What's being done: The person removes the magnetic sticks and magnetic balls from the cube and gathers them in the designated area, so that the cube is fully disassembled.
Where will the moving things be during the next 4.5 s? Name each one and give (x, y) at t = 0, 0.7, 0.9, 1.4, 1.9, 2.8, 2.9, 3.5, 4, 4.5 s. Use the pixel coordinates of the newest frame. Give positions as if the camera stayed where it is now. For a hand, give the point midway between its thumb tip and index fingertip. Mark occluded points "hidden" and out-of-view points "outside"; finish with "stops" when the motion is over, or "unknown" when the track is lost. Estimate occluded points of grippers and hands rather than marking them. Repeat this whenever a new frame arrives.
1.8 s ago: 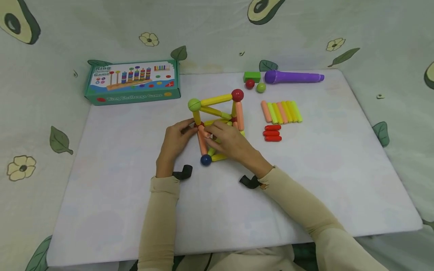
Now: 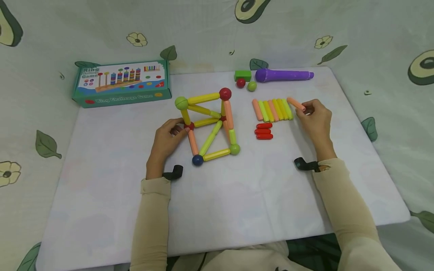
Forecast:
short lime magnetic stick: (233, 137) (233, 137) (233, 137) (232, 136) (233, 136) (247, 145) (235, 155) (202, 188) stops
left hand: (186, 124) (161, 106) (187, 104) (225, 119) (233, 124) stops
right hand: (305, 105) (294, 107) (266, 116) (236, 139) (234, 143) (237, 143) (235, 143) (216, 177) (212, 183) (207, 190)

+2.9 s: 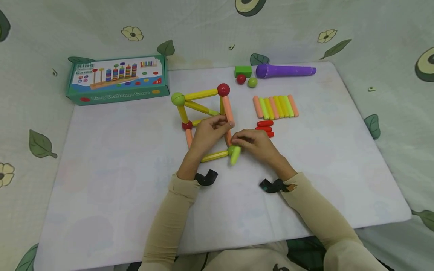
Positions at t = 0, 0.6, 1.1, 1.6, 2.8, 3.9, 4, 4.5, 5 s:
short lime magnetic stick: (235, 155) (201, 189) (201, 189) (202, 190) (242, 161) (269, 139) stops
left hand: (233, 122) (231, 120) (231, 121) (232, 122) (233, 122) (233, 123) (235, 123) (239, 121) (195, 110)
right hand: (235, 142) (216, 177) (211, 184) (206, 191) (248, 165) (275, 140) (275, 142) (242, 100) (228, 97)

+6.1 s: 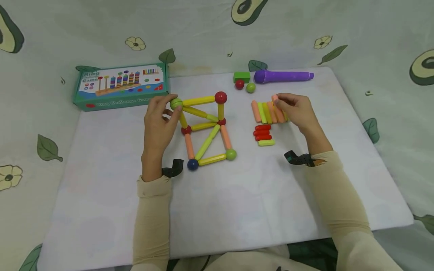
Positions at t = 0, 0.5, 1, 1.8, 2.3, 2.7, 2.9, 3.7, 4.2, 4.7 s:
long pink magnetic stick: (280, 107) (300, 104) (298, 109) (296, 111) stops
large red magnetic ball: (220, 98) (220, 98) (220, 98) (220, 98) (220, 98) (220, 99) (220, 100) (235, 92) (256, 80) (261, 88)
right hand: (278, 96) (301, 93) (300, 99) (283, 99) (238, 103) (219, 97) (214, 101) (229, 85) (256, 80) (262, 87)

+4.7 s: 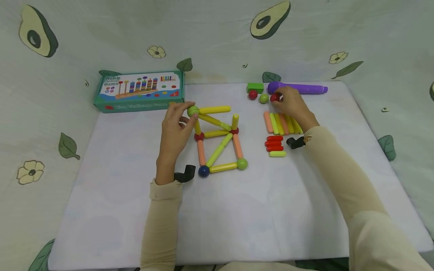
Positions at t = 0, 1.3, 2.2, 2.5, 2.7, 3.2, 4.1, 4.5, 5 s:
long yellow magnetic stick: (235, 122) (235, 122) (267, 102) (293, 103) (306, 107) (316, 116) (314, 120) stops
right hand: (276, 98) (235, 128) (262, 112) (295, 109) (310, 113) (321, 121) (313, 117) (246, 110) (200, 111)

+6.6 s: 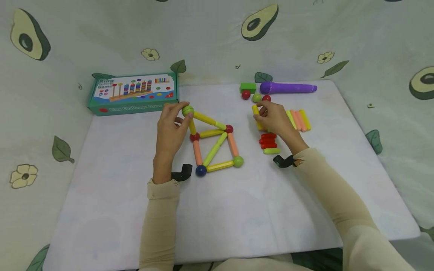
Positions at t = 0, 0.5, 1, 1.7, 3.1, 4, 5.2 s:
short lime magnetic stick: (220, 125) (220, 125) (220, 125) (219, 126) (230, 134) (229, 142) (265, 149)
magnetic stick and ball structure: (212, 142) (212, 142) (212, 142) (212, 142) (208, 150) (208, 147) (211, 144)
right hand: (258, 110) (258, 116) (235, 120) (213, 125) (228, 138) (227, 146) (272, 148)

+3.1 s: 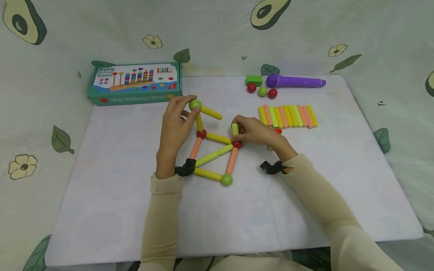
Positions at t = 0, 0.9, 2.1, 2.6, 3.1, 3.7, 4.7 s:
short lime magnetic stick: (235, 129) (235, 138) (272, 146) (268, 181) (286, 153) (277, 152) (279, 152)
right hand: (233, 134) (232, 142) (279, 145) (269, 184) (289, 155) (277, 154) (200, 108)

